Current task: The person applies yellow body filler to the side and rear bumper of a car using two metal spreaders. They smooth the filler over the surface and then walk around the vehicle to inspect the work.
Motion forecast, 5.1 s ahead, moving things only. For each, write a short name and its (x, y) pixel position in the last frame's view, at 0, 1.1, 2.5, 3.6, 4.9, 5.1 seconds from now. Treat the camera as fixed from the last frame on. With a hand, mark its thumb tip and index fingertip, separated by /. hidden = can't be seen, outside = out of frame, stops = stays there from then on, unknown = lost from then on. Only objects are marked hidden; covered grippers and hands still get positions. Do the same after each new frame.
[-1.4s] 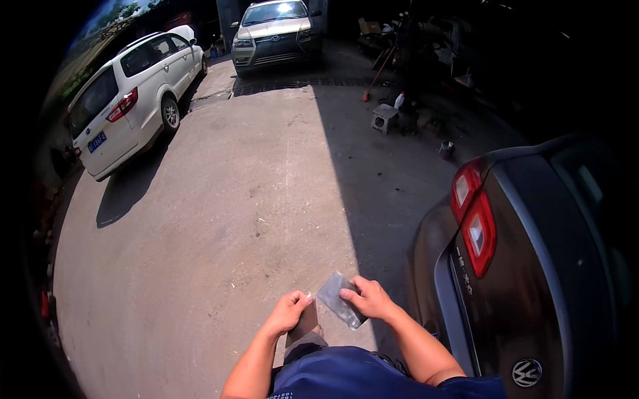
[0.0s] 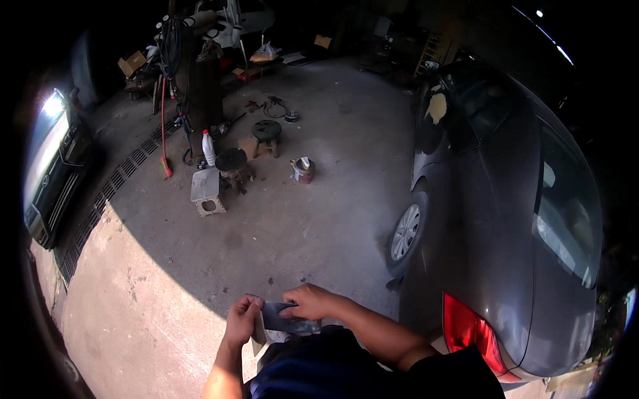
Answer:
metal spreader: (288, 319) (199, 147) (186, 104) hidden hidden hidden
left hand: (260, 300)/(262, 305) (192, 159)/(198, 162) (156, 139)/(161, 143) (71, 191)/(75, 186) (83, 144)/(84, 146) (83, 137)/(84, 138)
right hand: (284, 314)/(293, 303) (206, 156)/(207, 157) (182, 106)/(168, 120) (76, 177)/(73, 180) (82, 143)/(81, 139) (92, 134)/(93, 133)

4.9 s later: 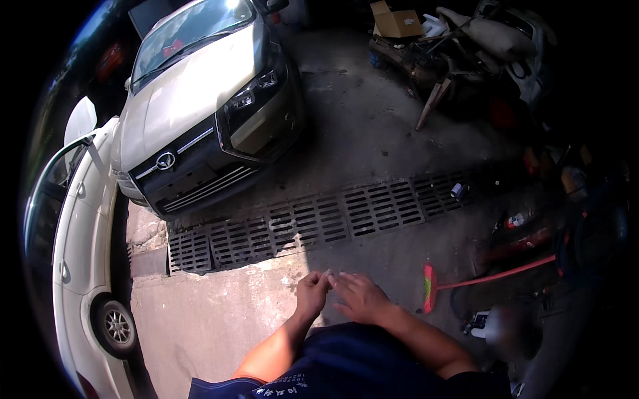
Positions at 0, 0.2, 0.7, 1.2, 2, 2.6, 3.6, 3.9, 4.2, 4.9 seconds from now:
left hand: (327, 270)/(330, 276) (322, 212)/(326, 213) (325, 147)/(326, 153) (345, 100)/(344, 105) (331, 35)/(333, 36) (328, 14)/(332, 14) (309, 6)/(311, 6) (304, 4)/(305, 5) (298, 5)/(299, 5) (297, 4)/(297, 4)
right hand: (337, 303)/(333, 278) (368, 245)/(366, 236) (426, 243)/(427, 247) (414, 150)/(415, 153) (408, 98)/(408, 99) (349, 23)/(350, 25) (315, 8)/(315, 8) (310, 6)/(310, 7) (303, 6)/(303, 7) (299, 7)/(299, 7)

